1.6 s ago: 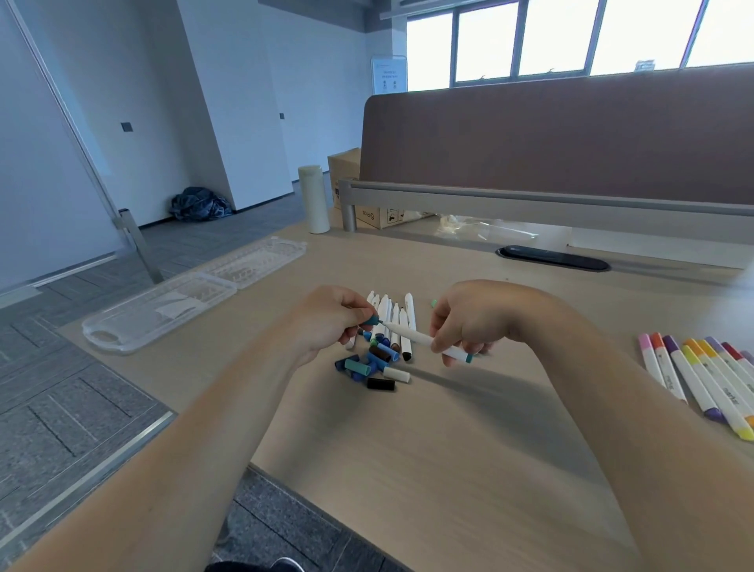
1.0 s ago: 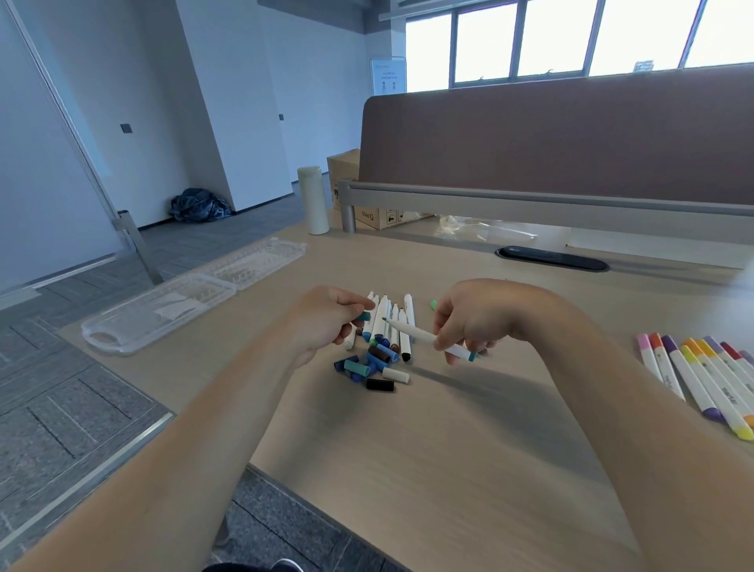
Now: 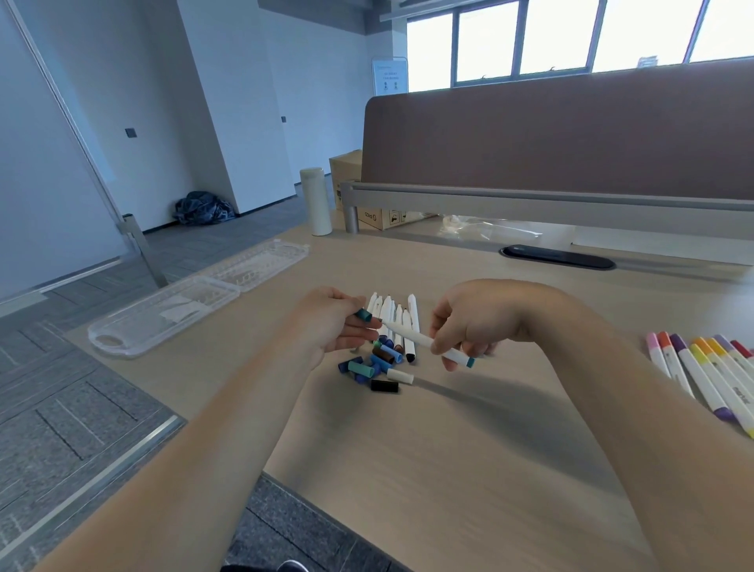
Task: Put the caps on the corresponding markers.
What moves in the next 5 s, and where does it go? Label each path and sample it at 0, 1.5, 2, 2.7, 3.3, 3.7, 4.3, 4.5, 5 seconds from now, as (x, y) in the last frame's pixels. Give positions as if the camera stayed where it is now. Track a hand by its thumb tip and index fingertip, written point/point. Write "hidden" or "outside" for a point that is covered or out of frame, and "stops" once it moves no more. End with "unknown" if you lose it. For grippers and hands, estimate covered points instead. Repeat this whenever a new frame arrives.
white marker with teal end: (426, 342) (451, 338) stops
teal cap: (364, 315) (428, 313) hidden hidden (426, 313) hidden hidden hidden hidden
white marker with light blue end: hidden hidden (413, 322) (409, 338) (418, 347) (429, 329) (441, 321) (441, 318) (439, 286)
left hand: (365, 297)/(361, 305) (363, 287)/(373, 291) (350, 290)/(362, 295) (366, 373)/(368, 360) (366, 386)/(357, 375) (375, 350)/(370, 349) (397, 351)/(392, 353) (398, 349)/(397, 349) (390, 305)/(394, 327)
right hand: (434, 349)/(435, 348) (454, 326)/(456, 323) (419, 308)/(421, 308) (421, 336)/(428, 343) (418, 346)/(420, 350) (428, 333)/(425, 336) (436, 324)/(435, 330) (436, 321)/(436, 328) (445, 287)/(435, 291)

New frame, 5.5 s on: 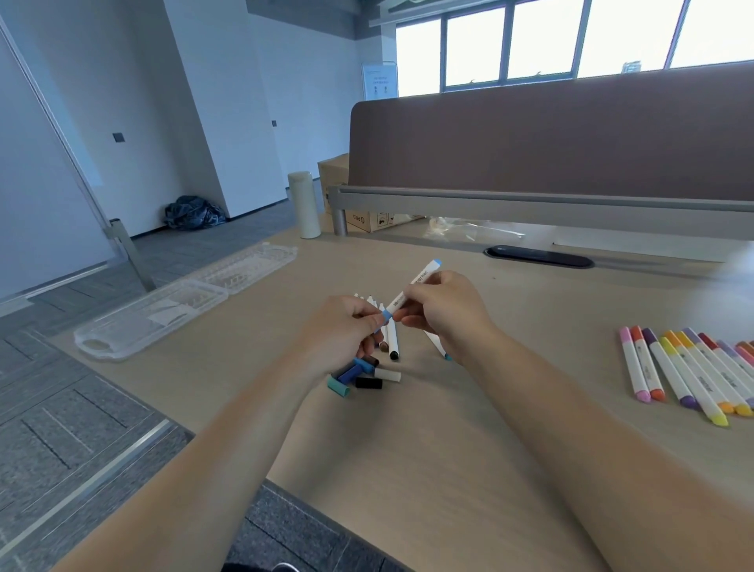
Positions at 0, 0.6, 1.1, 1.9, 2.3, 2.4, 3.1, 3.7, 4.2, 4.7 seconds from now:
white marker with light blue end: (413, 287) (423, 289) (428, 299) (420, 353) stops
light blue cap: (385, 315) (403, 319) (410, 311) hidden hidden hidden (405, 315) stops
white marker with black end: (392, 337) (392, 337) (392, 337) (394, 351) (392, 321) (392, 313) (409, 328) (406, 340) (414, 341) (418, 341)
black cap: (369, 383) (369, 383) (369, 383) (369, 383) (369, 383) (371, 384) (352, 324) (348, 317) (360, 324) (358, 318)
left hand: (379, 314)/(386, 323) (399, 318)/(402, 326) (369, 306)/(378, 312) (341, 326)/(349, 329) (367, 367)/(362, 363) (369, 375)/(363, 369) (345, 320)/(353, 315) (342, 316)/(357, 308) (350, 325)/(362, 324) (349, 316)/(357, 320)
right hand: (413, 296)/(411, 289) (427, 282)/(435, 258) (440, 292)/(443, 289) (398, 333)/(396, 330) (402, 330)/(399, 331) (404, 330)/(404, 330) (419, 341)/(419, 345) (405, 345)/(410, 345) (417, 348)/(418, 343) (421, 346)/(423, 343)

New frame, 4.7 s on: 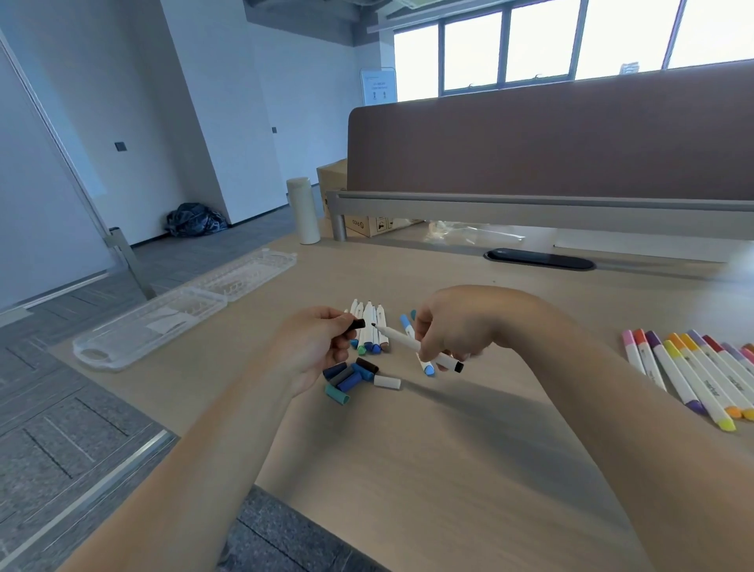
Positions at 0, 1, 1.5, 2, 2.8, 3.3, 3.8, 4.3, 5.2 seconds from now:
black cap: (357, 324) (355, 326) (361, 329) (391, 316) hidden hidden hidden (402, 314) (402, 314)
white marker with brown end: (380, 330) (380, 330) (380, 330) (380, 330) (390, 339) (406, 328) (410, 323) (400, 354) (395, 347)
brown cap: (366, 366) (366, 366) (366, 366) (366, 366) (366, 366) (362, 353) (358, 341) (353, 329) (357, 321)
left hand: (347, 323)/(356, 327) (354, 317)/(348, 318) (360, 312)/(358, 327) (335, 302)/(346, 304) (355, 340)/(356, 343) (372, 349)/(360, 348) (367, 324)/(362, 327) (352, 323)/(354, 320) (351, 311)/(357, 312)
right hand: (420, 353)/(423, 349) (412, 362)/(413, 359) (394, 345)/(399, 343) (420, 335)/(422, 337) (392, 326)/(389, 327) (415, 335)/(431, 338) (425, 336)/(439, 343) (411, 364)/(407, 364) (392, 346)/(399, 350)

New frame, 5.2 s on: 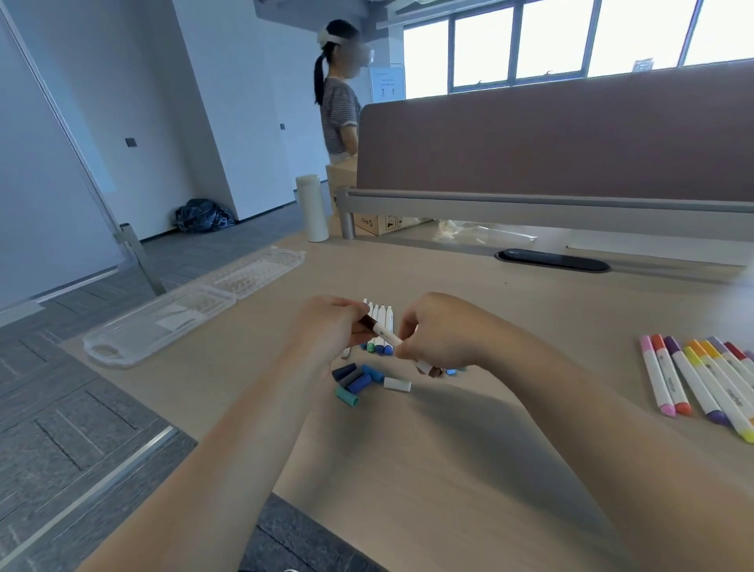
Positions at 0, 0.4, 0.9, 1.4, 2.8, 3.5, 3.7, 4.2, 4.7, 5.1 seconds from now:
white marker with brown end: (406, 349) (430, 362) (426, 354) (426, 354) hidden hidden hidden hidden hidden hidden
brown cap: (368, 322) (413, 315) hidden hidden (406, 317) stops
white marker with royal blue end: (388, 329) (388, 329) (388, 329) (396, 344) (417, 350) (426, 349) stops
bright blue cap: (372, 373) (372, 373) (372, 373) (372, 373) (365, 328) (362, 331) (359, 327) (377, 377) (388, 365) (388, 365)
royal blue cap: (359, 383) (359, 383) (359, 383) (359, 383) (359, 383) (359, 383) (359, 383) (359, 383) (358, 377) (363, 368)
left hand: (361, 312)/(368, 313) (339, 308)/(353, 309) (333, 314)/(346, 318) (340, 331)/(347, 332) (349, 322)/(366, 324) (350, 322)/(354, 326) (352, 314)/(353, 323) (375, 359)/(378, 361) (366, 384)/(358, 367) (371, 379)/(366, 370)
right hand: (404, 348)/(410, 352) (433, 343)/(432, 339) (419, 324)/(413, 326) (396, 335)/(397, 335) (427, 355)/(422, 350) (434, 361)/(435, 358) stops

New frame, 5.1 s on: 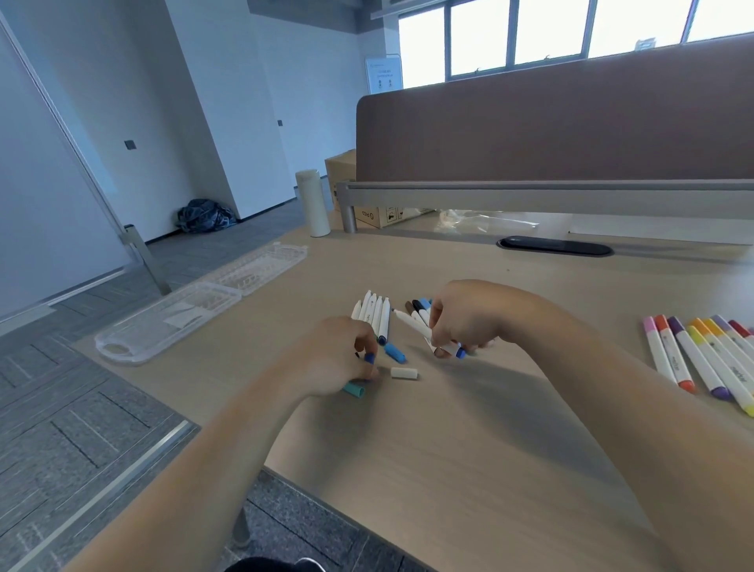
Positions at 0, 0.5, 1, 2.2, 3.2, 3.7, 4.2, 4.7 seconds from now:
white marker with royal blue end: (429, 334) (420, 333) (402, 348) (403, 335) (421, 341) stops
royal blue cap: (369, 357) (344, 328) (350, 322) (364, 314) hidden hidden hidden (404, 308)
white marker with navy end: (384, 321) (384, 321) (384, 321) (384, 321) (384, 321) (401, 330) (413, 314) (410, 325)
navy cap: (349, 361) (349, 361) (349, 361) (349, 361) (349, 361) (350, 362) (343, 311) (357, 310)
left hand: (376, 368)/(372, 359) (341, 314)/(347, 312) (351, 308)/(342, 313) (354, 301)/(368, 300) (342, 348)/(341, 353) (344, 355)/(337, 361) (334, 313)/(345, 313) (346, 314)/(361, 311)
right hand: (438, 342)/(443, 345) (428, 339)/(426, 336) (416, 357)/(414, 352) (394, 335)/(405, 345) (403, 319)/(396, 318) (397, 320)/(396, 322) (426, 326)/(416, 320) (427, 331)/(415, 329)

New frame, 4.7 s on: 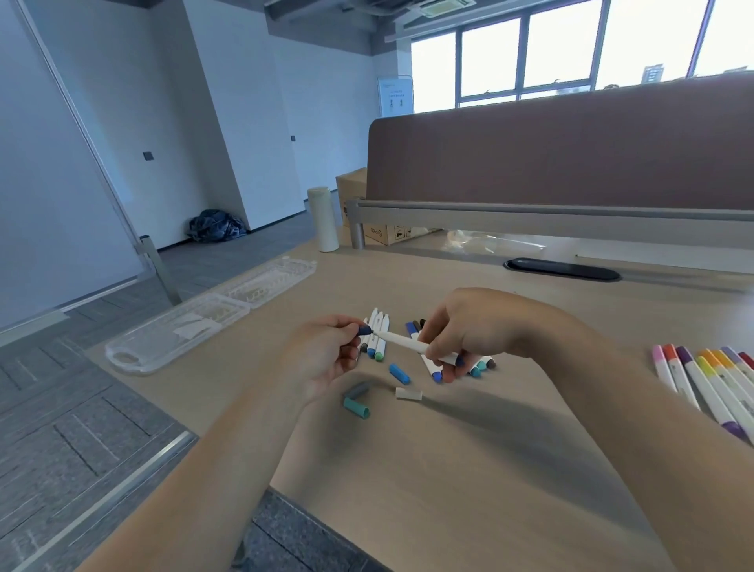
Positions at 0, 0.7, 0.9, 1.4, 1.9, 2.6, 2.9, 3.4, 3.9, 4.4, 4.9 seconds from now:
navy cap: (364, 329) (350, 331) (350, 332) (367, 337) (369, 325) (406, 327) hidden hidden hidden (407, 327) hidden
white marker with green end: (382, 337) (382, 337) (382, 337) (382, 337) (382, 337) (382, 337) (382, 337) (395, 338) (413, 339) (414, 349) (398, 342)
green cap: (356, 407) (356, 407) (356, 407) (356, 407) (356, 407) (360, 409) (365, 383) (357, 357) (350, 332) (358, 331) (358, 326)
left hand: (353, 332)/(368, 330) (348, 328)/(356, 321) (348, 326)/(355, 323) (365, 326)/(365, 332) (360, 314)/(366, 319) (365, 412)/(367, 396) (368, 386)/(361, 380) (345, 343)/(343, 345) (340, 331)/(350, 330) (344, 332)/(356, 331) (345, 323)/(352, 322)
right hand: (433, 353)/(422, 350) (436, 347)/(426, 346) (431, 355)/(422, 356) (424, 355)/(417, 355) (411, 351)/(411, 351) (433, 352)/(421, 352) (404, 348)/(399, 343) (381, 343)/(385, 342) (421, 347)/(425, 352) (424, 353)/(421, 356) (400, 346)/(406, 356)

